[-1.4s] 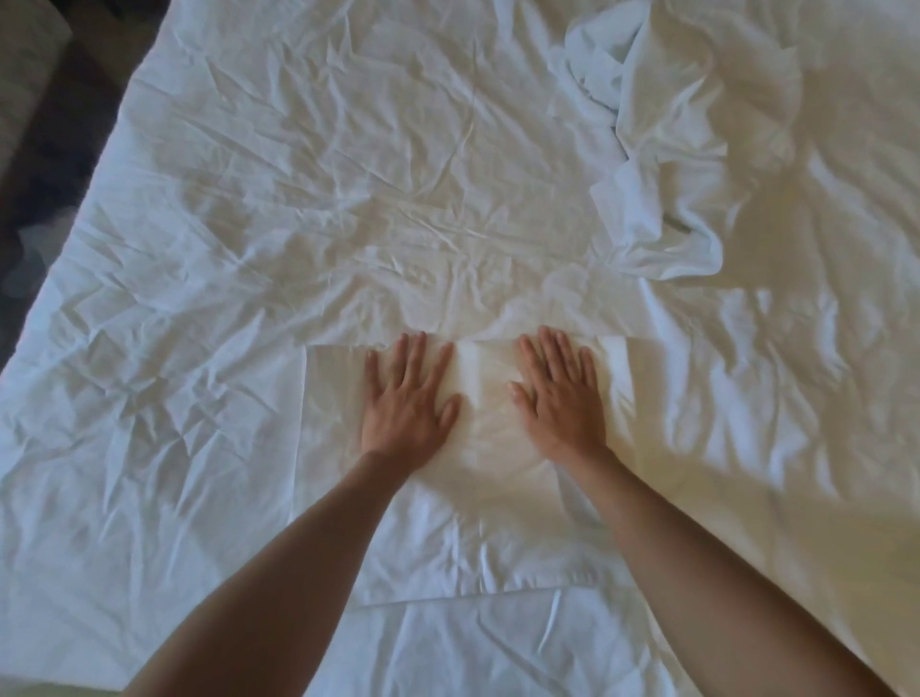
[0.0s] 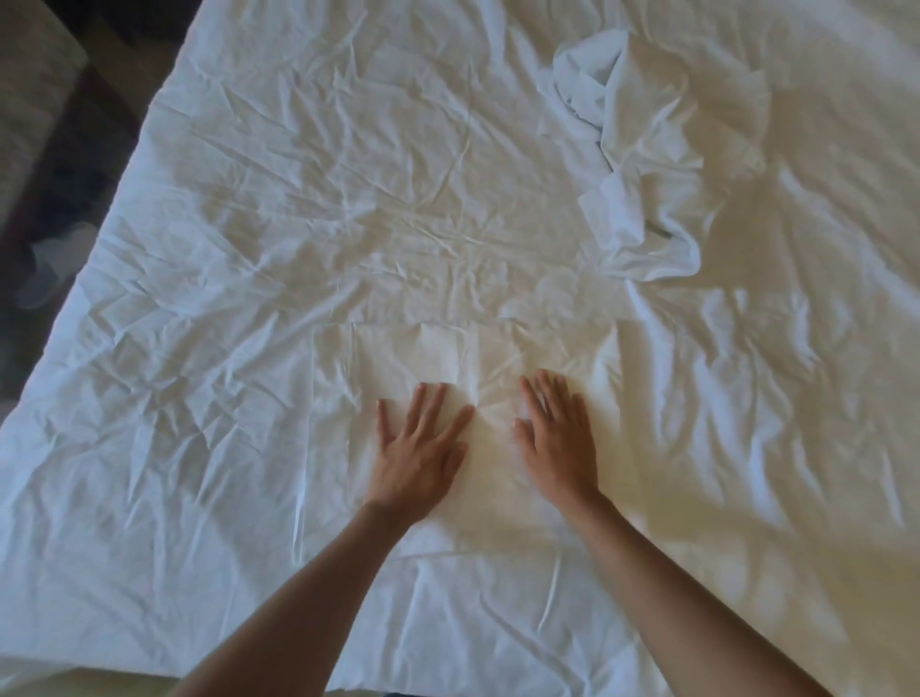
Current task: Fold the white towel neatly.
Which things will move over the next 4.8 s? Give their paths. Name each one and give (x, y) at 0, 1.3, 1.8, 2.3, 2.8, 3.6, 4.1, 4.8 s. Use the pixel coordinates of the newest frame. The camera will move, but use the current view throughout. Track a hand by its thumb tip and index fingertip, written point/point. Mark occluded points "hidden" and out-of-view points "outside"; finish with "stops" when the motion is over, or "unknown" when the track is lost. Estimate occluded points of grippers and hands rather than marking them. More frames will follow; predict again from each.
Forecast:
white towel: (467, 438) (479, 501) (473, 496) (470, 500) (475, 499) (470, 492) (474, 498) (327, 525)
left hand: (464, 444)/(466, 406) (431, 463)/(417, 466) (440, 557)/(439, 534) (530, 527)/(505, 458) (509, 539)/(491, 477) (471, 505)/(440, 455) (513, 521)/(497, 479) (267, 458)/(348, 451)
right hand: (520, 420)/(526, 385) (538, 477)/(531, 446) (542, 558)/(538, 526) (590, 496)/(632, 467) (608, 505)/(639, 480) (577, 497)/(632, 461) (593, 492)/(595, 478) (312, 535)/(294, 540)

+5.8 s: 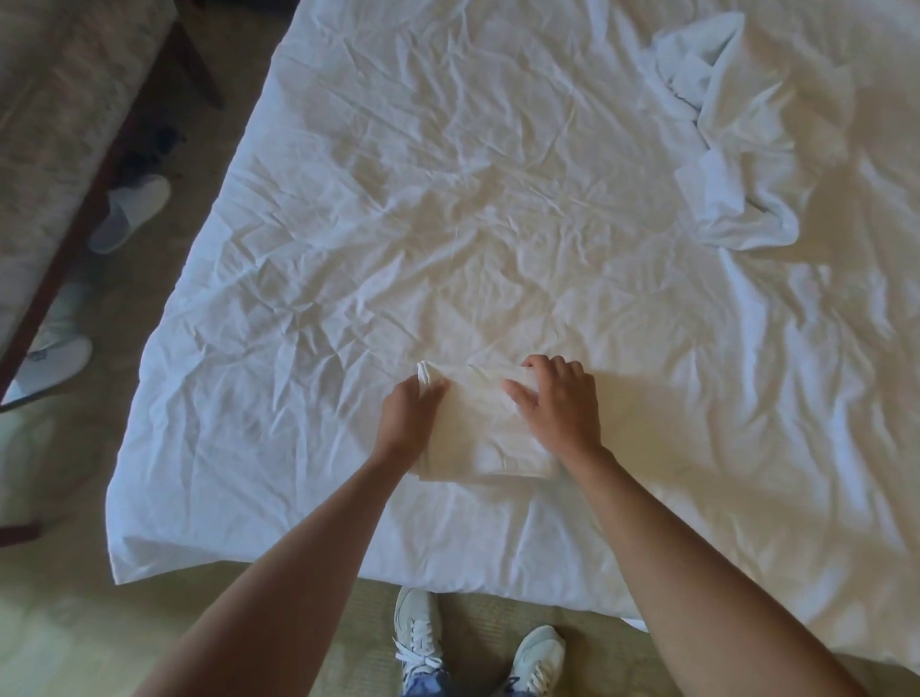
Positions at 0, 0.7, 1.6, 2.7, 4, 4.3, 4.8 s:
white towel: (482, 423) (503, 429) (501, 433) outside outside stops
left hand: (442, 378)/(438, 400) (454, 395)/(437, 415) (473, 415)/(429, 379) outside outside (908, 216)/(881, 181) (745, 201)/(711, 217)
right hand: (506, 382)/(528, 374) (518, 385)/(541, 374) (543, 431)/(587, 412) outside outside outside (802, 216)/(788, 230)

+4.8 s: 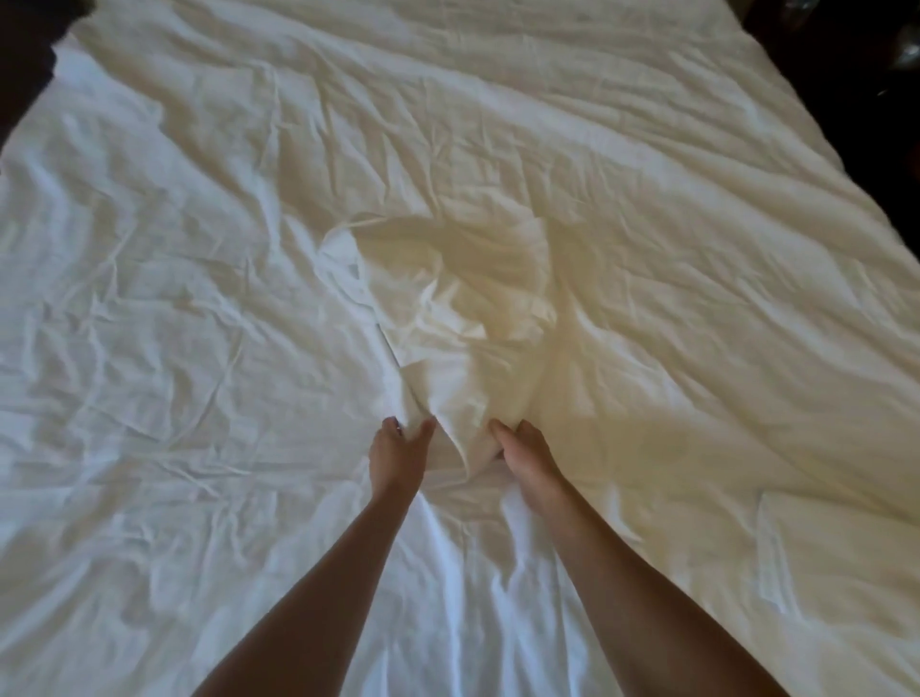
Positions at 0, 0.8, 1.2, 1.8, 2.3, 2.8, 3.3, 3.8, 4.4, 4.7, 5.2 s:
white towel: (446, 331) (420, 415) outside hidden hidden hidden hidden hidden hidden hidden hidden
left hand: (427, 419)/(407, 436) (290, 493)/(327, 579) unknown
right hand: (491, 423)/(493, 431) (520, 507)/(485, 510) unknown

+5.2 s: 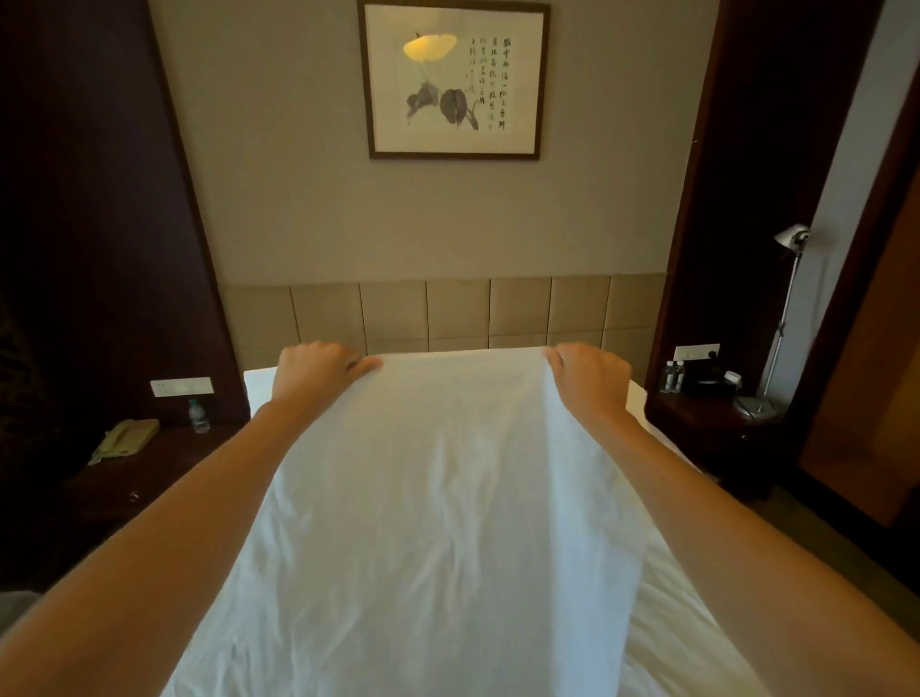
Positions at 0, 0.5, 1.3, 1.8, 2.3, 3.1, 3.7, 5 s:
white towel: (446, 517) (449, 421) outside outside outside outside outside outside
left hand: (378, 354)/(339, 380) (357, 269)/(317, 303) outside outside outside outside outside outside
right hand: (551, 342)/(565, 374) (567, 258)/(591, 296) outside outside outside outside outside outside

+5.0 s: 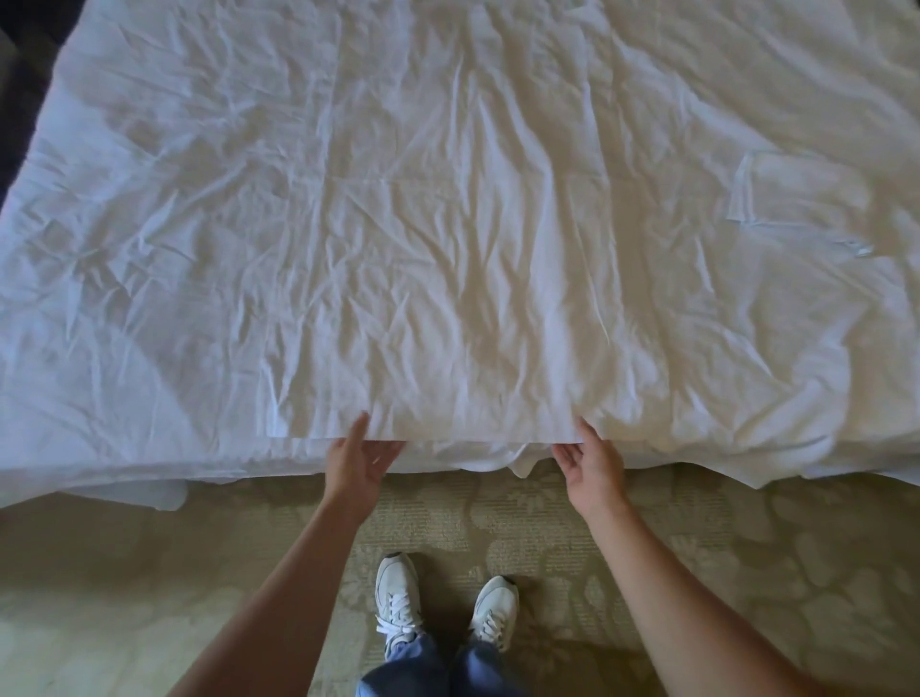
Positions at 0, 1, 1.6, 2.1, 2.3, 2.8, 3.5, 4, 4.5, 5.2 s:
white towel: (467, 230) (470, 153) (471, 89) (479, 71) (478, 66) (466, 85) (472, 94) (470, 81) (466, 79) (479, 64)
left hand: (364, 416)/(374, 420) (357, 213)/(380, 236) (374, 54)/(397, 71) outside outside outside/(415, 9) (459, 49)/(446, 40) (430, 169)/(425, 155) (460, 180)/(472, 185) (511, 142)/(519, 163)
right hand: (574, 419)/(569, 421) (580, 224)/(566, 228) (574, 68)/(558, 72) outside outside (546, 7)/(531, 16) (522, 84)/(527, 80) (531, 170)/(537, 166) (597, 163)/(598, 176) (629, 148)/(633, 161)

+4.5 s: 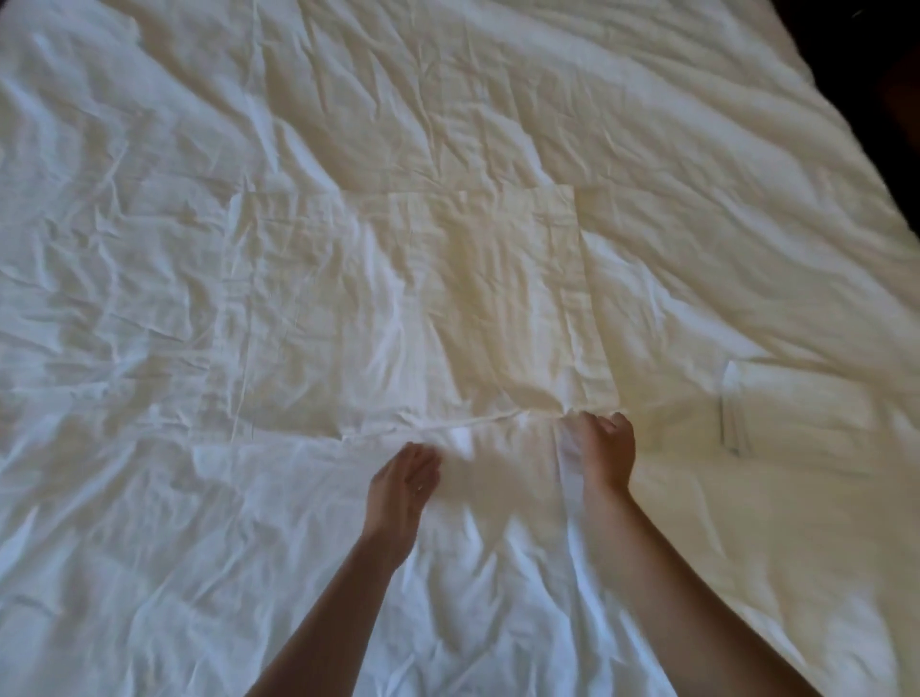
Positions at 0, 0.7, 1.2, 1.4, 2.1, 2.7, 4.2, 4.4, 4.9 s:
white towel: (410, 313) (424, 309) (426, 311) (429, 311) (414, 317) (412, 312) (356, 282) (358, 279) (352, 287)
left hand: (414, 453)/(429, 454) (472, 396)/(484, 425) (513, 424)/(522, 419) (438, 411)/(457, 409) (286, 432)/(298, 425) (241, 430)/(251, 424) (214, 386)/(201, 421) (211, 386)/(200, 420) (224, 354)/(244, 365)
right hand: (576, 413)/(579, 427) (608, 384)/(616, 401) (550, 429)/(573, 421) (568, 395)/(563, 416) (593, 377)/(595, 375) (443, 411)/(446, 414) (218, 287)/(256, 269) (237, 276)/(259, 270) (293, 239)/(289, 242)

